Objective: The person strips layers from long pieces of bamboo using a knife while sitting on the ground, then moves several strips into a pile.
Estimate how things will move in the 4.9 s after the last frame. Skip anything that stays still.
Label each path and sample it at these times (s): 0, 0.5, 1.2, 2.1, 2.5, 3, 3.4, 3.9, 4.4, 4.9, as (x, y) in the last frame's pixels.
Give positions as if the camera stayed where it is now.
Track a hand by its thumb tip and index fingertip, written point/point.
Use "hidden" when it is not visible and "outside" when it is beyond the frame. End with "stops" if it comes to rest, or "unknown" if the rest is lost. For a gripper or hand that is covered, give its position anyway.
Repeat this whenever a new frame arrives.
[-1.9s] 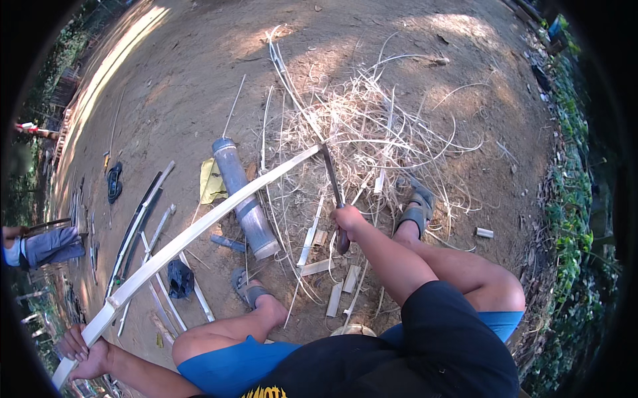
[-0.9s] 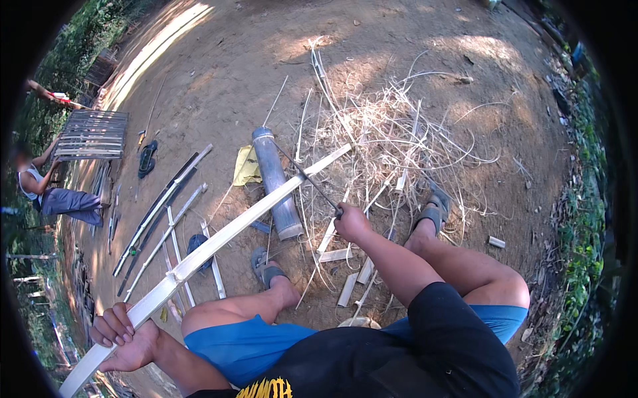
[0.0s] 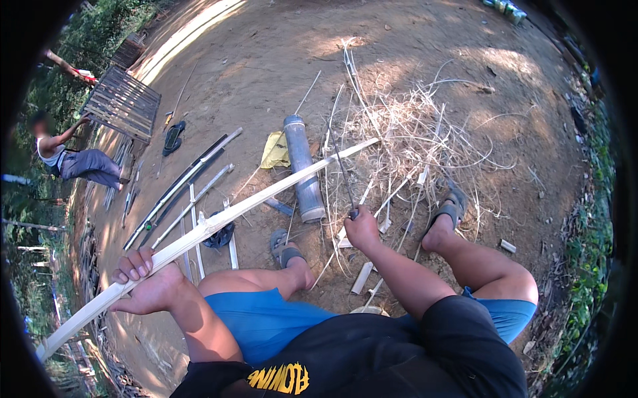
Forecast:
long bamboo strip with dark outer skin: (209, 228) (208, 261) (213, 273) (216, 258) (224, 241) (231, 225) (235, 204) (233, 193) stops
machete knife: (344, 175) (270, 195) (259, 218) (339, 183) (315, 188) (279, 201) (318, 182) (366, 159) (369, 164) (376, 161)
left hand: (109, 314)/(125, 279) (127, 342)/(138, 306) (139, 357)/(151, 323) (130, 348)/(142, 312) (120, 345)/(136, 308) (109, 339)/(124, 301) (87, 308)/(108, 273) (69, 281)/(90, 251) (62, 260)/(81, 236) (67, 254)/(87, 234)
right hand: (351, 219)/(356, 214) (312, 257)/(314, 242) (313, 277)/(316, 261) (360, 241)/(363, 234) (347, 241)/(349, 230) (339, 237)/(340, 227) (355, 212)/(355, 205) (381, 191)/(382, 187) (386, 189)/(386, 185) (394, 186)/(393, 185)

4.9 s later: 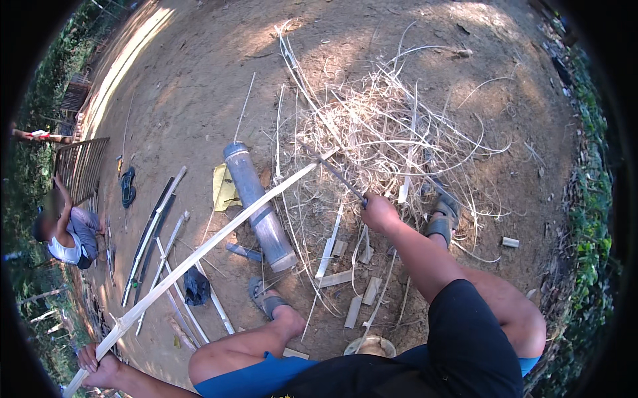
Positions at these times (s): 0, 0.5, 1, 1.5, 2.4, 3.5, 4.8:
long bamboo strip with dark outer skin: (193, 259) (190, 262) (175, 275) (139, 364) outside (171, 376) (178, 273)
machete knife: (342, 179) (354, 166) (365, 184) (246, 255) (223, 319) (294, 238) (329, 167)
left hand: (81, 384)/(85, 366) (80, 378)/(87, 363) (92, 382)/(94, 362) outside outside outside (83, 395)/(81, 375)
right hand: (369, 209)/(367, 204) (372, 200)/(373, 196) (363, 216)/(367, 217) (296, 312)/(296, 296) (297, 357)/(294, 339) (338, 279)/(337, 267) (363, 200)/(363, 196)

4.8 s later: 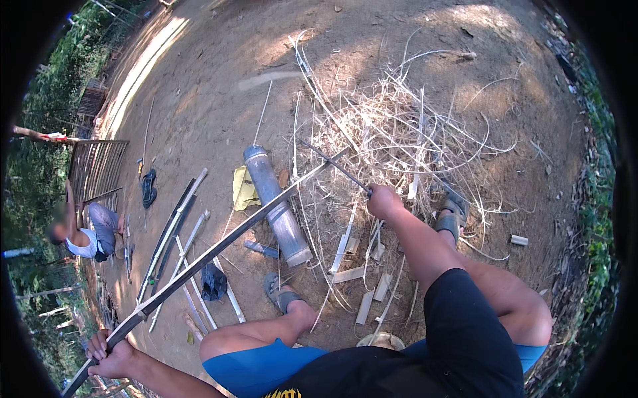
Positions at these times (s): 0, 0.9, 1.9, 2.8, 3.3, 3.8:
long bamboo strip with dark outer skin: (197, 265) (201, 252) (116, 362) outside hidden (59, 360)
machete knife: (339, 168) (371, 162) (386, 173) (367, 260) (389, 254) (367, 259)
left hand: (90, 375)/(92, 353) (83, 358)/(87, 340) (112, 375)/(112, 355) outside/(103, 396) unknown
right hand: (371, 198)/(371, 195) (388, 191)/(391, 188) (383, 206)/(384, 205) (358, 258)/(357, 257) (406, 261)/(395, 238) (368, 268)/(364, 238)

